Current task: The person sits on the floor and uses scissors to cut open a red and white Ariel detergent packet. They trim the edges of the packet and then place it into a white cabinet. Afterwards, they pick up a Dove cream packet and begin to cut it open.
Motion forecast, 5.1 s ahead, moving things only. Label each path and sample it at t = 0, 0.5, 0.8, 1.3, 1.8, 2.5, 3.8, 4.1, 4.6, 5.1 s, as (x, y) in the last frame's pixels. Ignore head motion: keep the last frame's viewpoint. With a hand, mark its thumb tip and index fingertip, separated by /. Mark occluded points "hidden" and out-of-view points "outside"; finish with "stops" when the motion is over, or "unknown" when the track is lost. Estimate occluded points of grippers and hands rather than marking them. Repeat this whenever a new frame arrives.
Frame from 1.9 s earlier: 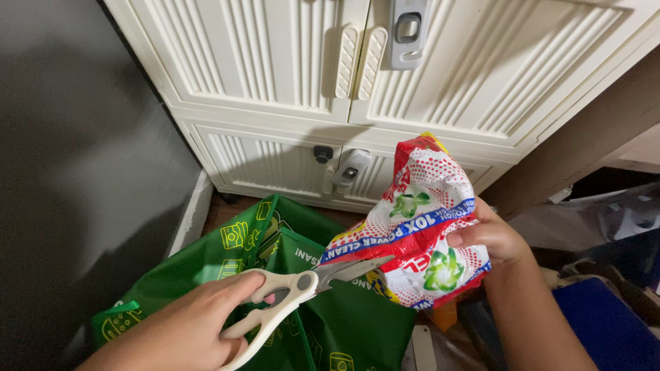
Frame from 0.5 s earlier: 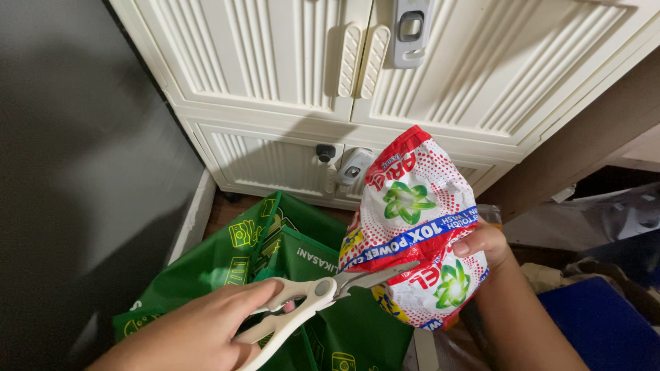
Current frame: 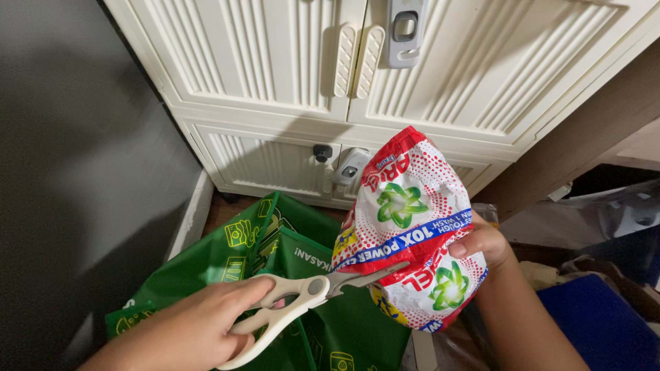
white-handled scissors: (316, 288) (324, 290) (319, 281) (305, 275) (302, 274) (304, 274) (306, 270) (304, 270) (305, 267) (300, 262)
red and white Ariel detergent packet: (405, 196) (400, 199) (404, 192) (403, 192) (396, 189) (387, 188) (373, 188) (373, 185) (360, 193) (376, 206)
red and white Ariel detergent packet strip: (433, 288) (428, 292) (424, 277) (406, 267) (401, 279) (395, 283) (379, 286) (376, 284) (369, 293) (368, 267)
left hand: (257, 341)/(278, 304) (260, 351)/(288, 300) (260, 341)/(281, 288) (252, 332)/(267, 295) (252, 329)/(263, 290) (249, 327)/(260, 291) (252, 326)/(266, 288) (250, 331)/(264, 292) (249, 326)/(270, 284) (249, 322)/(261, 286)
right hand: (459, 252)/(415, 202) (452, 253)/(406, 204) (460, 232)/(415, 194) (478, 182)/(436, 180) (474, 181)/(428, 177) (458, 185)/(414, 181) (431, 191)/(387, 183) (435, 189)/(393, 182) (411, 200)/(382, 183) (401, 230)/(412, 188)

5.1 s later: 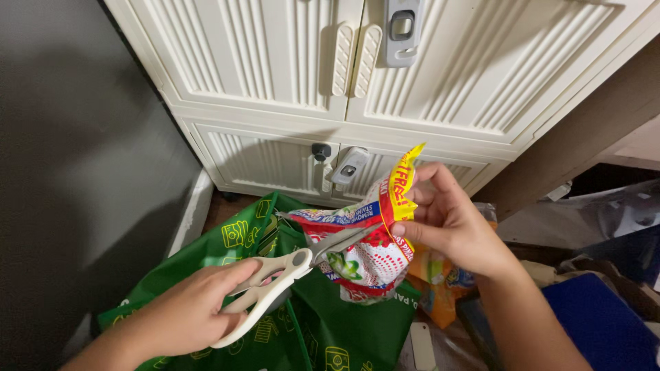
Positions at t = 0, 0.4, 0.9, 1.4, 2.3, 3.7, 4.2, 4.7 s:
white-handled scissors: (299, 260) (297, 261) (299, 261) (302, 257) (302, 254) (212, 47) (179, 27) (197, 71)
red and white Ariel detergent packet: (373, 203) (362, 202) (353, 201) (346, 202) (345, 200) outside outside outside
red and white Ariel detergent packet strip: (366, 264) (362, 273) (361, 283) (362, 284) (362, 280) (321, 185) (284, 177) (330, 226)
left hand: (248, 319)/(261, 283) (249, 317)/(268, 275) (249, 317)/(269, 281) (249, 312)/(273, 270) (250, 316)/(266, 281) (283, 144)/(277, 127) (261, 128)/(262, 109) (264, 157)/(243, 139)
right hand: (399, 227)/(409, 185) (398, 233)/(386, 205) (382, 247)/(370, 214) (376, 251)/(362, 220) (368, 249)/(352, 215) outside outside (386, 246)/(369, 228)

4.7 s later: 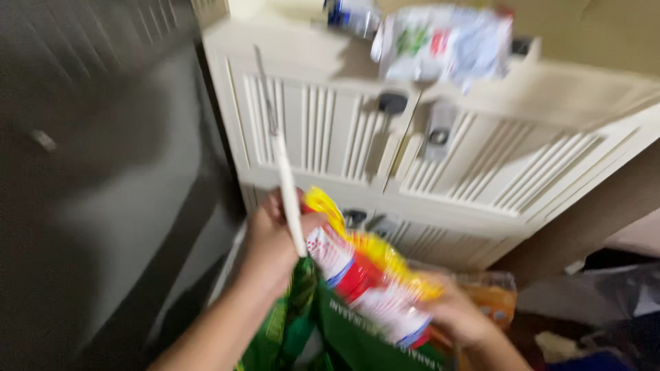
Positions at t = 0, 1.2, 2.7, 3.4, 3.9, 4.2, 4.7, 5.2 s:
white-handled scissors: (280, 149) (337, 241) (307, 207) (333, 321) (354, 305) (359, 306) stops
red and white Ariel detergent packet strip: (366, 278) (412, 269) (392, 283) (448, 261) (434, 264) stops
left hand: (322, 217)/(306, 201) (349, 270)/(357, 282) (319, 258)/(318, 252) outside/(303, 335) outside/(319, 315) outside/(321, 324) outside/(322, 326) outside/(323, 323)
right hand: (412, 301)/(394, 282) (420, 274)/(398, 252) (409, 288)/(386, 277) (455, 291)/(423, 249) (448, 305)/(422, 254) (452, 304)/(427, 252) (459, 311)/(432, 251) (460, 309)/(430, 253)

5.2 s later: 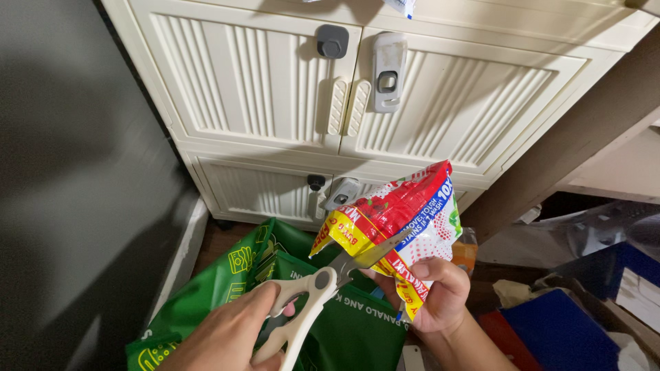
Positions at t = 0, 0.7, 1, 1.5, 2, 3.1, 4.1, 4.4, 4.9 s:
white-handled scissors: (323, 280) (323, 279) (322, 280) (325, 291) (318, 311) (327, 294) (324, 305) (324, 305) (319, 314)
red and white Ariel detergent packet strip: (399, 227) (400, 228) (400, 229) (390, 244) (381, 249) (383, 246) (384, 249) stops
left hand: (279, 353)/(283, 299) (274, 348)/(279, 306) (274, 348)/(282, 304) (293, 357)/(284, 308) (294, 360)/(289, 309) (287, 355)/(291, 297) (293, 360)/(287, 312) (279, 363)/(286, 301) (285, 358)/(287, 301)
right hand: (420, 271)/(390, 216) (420, 272)/(392, 215) (418, 275)/(390, 220) (411, 298)/(382, 251) (404, 303)/(375, 266) (402, 278)/(371, 251) (410, 264)/(380, 231) (410, 269)/(380, 236) (410, 274)/(381, 245)

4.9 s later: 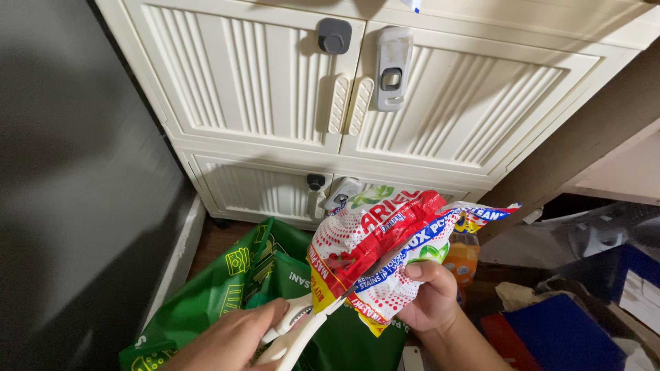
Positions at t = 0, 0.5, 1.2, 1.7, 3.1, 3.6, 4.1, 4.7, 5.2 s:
white-handled scissors: (321, 313) (320, 315) (324, 289) (331, 299) (295, 199) (277, 117) (260, 105) (232, 91) (224, 120)
red and white Ariel detergent packet: (410, 4) (410, 4) (410, 4) (410, 4) (410, 4) (410, 4) outside outside outside
red and white Ariel detergent packet strip: (387, 251) (389, 252) (381, 251) (370, 261) (380, 237) (469, 60) outside outside outside
left hand: (287, 358)/(289, 300) (288, 360)/(290, 300) (280, 360)/(285, 301) (292, 359)/(302, 302) (277, 262)/(265, 235) (270, 191)/(257, 142) (259, 181)/(252, 145) (239, 163)/(240, 155) (232, 171)/(237, 160)
right hand: (413, 273)/(384, 244) (411, 273)/(381, 235) (402, 276)/(374, 242) (396, 287)/(370, 263) (378, 240)/(370, 230) outside (348, 55)/outside outside outside

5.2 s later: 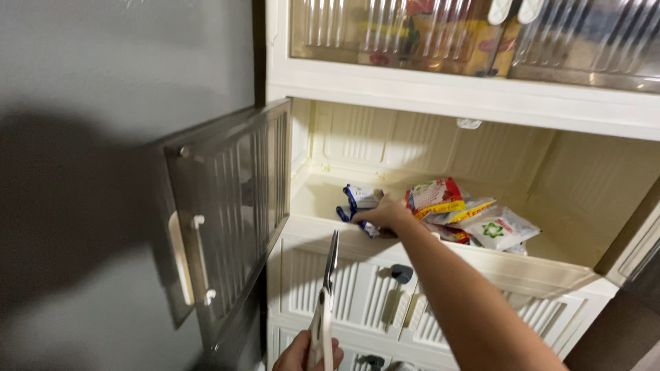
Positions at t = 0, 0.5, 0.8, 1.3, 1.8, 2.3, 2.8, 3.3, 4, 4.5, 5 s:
white-handled scissors: (324, 301) (326, 274) (319, 266) (373, 327) outside outside outside outside outside outside outside
blue and white Dove sachet strip: (361, 206) (402, 196) (422, 333) outside outside outside outside outside outside outside outside
blue and yellow Dove FREE label piece: hidden (390, 155) (415, 288) outside outside outside outside outside outside outside outside
left hand: (329, 344)/(327, 333) (345, 317)/(344, 313) (359, 306)/(351, 295) outside/(377, 365) outside outside outside outside outside outside outside
right hand: (355, 216)/(389, 203) (414, 202)/(423, 181) (439, 355)/(454, 335) outside/(434, 365) outside outside outside outside outside outside outside

